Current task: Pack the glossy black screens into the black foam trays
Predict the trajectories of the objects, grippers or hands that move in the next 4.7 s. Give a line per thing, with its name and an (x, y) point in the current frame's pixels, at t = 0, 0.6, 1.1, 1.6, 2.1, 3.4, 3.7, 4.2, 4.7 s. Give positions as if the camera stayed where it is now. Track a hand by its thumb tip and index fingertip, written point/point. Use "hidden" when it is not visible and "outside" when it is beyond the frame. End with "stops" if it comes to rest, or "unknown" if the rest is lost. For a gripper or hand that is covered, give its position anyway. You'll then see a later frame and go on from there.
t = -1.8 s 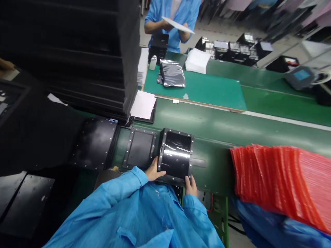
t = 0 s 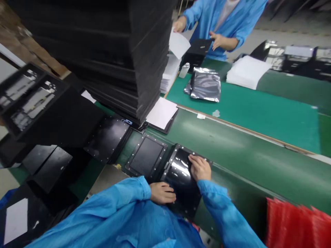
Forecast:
black studded jig lid with gray pad: (147, 156) (145, 154) (163, 165) (194, 184) (186, 181) (172, 173) hidden hidden hidden
black studded cover plate: (108, 138) (108, 138) (108, 138) (108, 138) (108, 138) (136, 159) (178, 177) (177, 173) (187, 170)
small flat dark pry tool: (207, 192) (207, 192) (207, 192) (207, 192) (207, 192) (207, 192) (207, 192) (210, 182) (201, 185)
left hand: (167, 198)/(174, 201) (136, 160)/(136, 150) (155, 174)/(155, 173) (171, 206)/(173, 190) (156, 188)/(153, 184) (126, 155)/(125, 148) (161, 162)/(161, 155) (170, 163)/(165, 154) (200, 196)/(190, 168)
right hand: (188, 160)/(182, 155) (167, 209)/(165, 190) (172, 188)/(170, 175) (202, 185)/(193, 180) (208, 156)/(201, 153) (150, 176)/(154, 177) (189, 215)/(188, 210) (209, 187)/(213, 181) (207, 193)/(200, 184)

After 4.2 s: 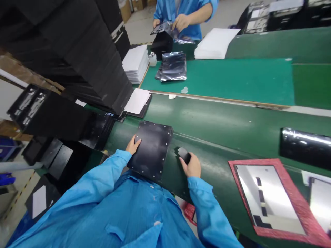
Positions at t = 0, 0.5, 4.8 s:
black studded cover plate: (151, 149) (153, 143) (94, 130)
small flat dark pry tool: (184, 154) (173, 157) (187, 155)
left hand: (140, 140)/(139, 134) (163, 163)/(156, 141) unknown
right hand: (179, 158)/(184, 153) (173, 161)/(169, 155) (100, 161)/(100, 158)

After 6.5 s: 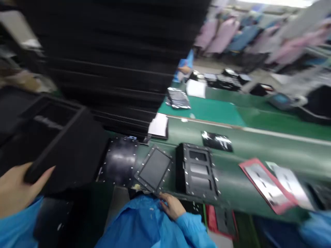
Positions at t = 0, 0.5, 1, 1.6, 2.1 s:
glossy black screen: (217, 141) (217, 141) (218, 140) (207, 177) (201, 172)
right hand: (162, 203)/(157, 200) (239, 162)/(238, 160) (215, 141)/(216, 142) (222, 178)/(218, 175) (213, 173)/(212, 170)

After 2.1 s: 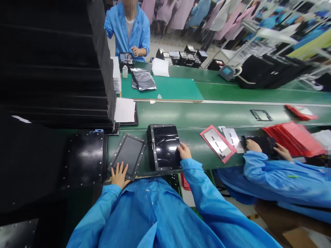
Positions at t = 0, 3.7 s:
black studded jig lid with gray pad: (128, 156) (195, 147)
left hand: (127, 180)/(127, 166) (184, 172)/(178, 165)

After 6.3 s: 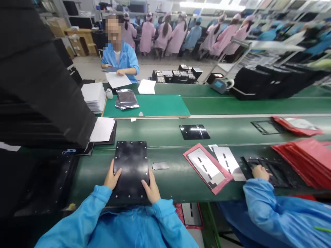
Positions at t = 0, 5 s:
black studded cover plate: (131, 172) (46, 187)
left hand: (120, 169)/(114, 159) outside

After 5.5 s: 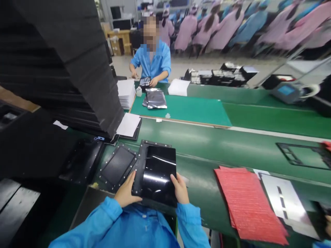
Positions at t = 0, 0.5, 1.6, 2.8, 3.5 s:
glossy black screen: (159, 174) (154, 169) (152, 168) stops
black studded jig lid with gray pad: (118, 166) (118, 166) (118, 166) (118, 166) (124, 162)
left hand: (139, 200)/(136, 170) (139, 197)/(137, 170) (143, 157)/(141, 149) (148, 191)/(153, 193) (121, 171)/(121, 161)
right hand: (171, 174)/(167, 170) (162, 169)/(163, 164) (165, 165)/(168, 156) (157, 148)/(154, 146) (146, 197)/(149, 182)

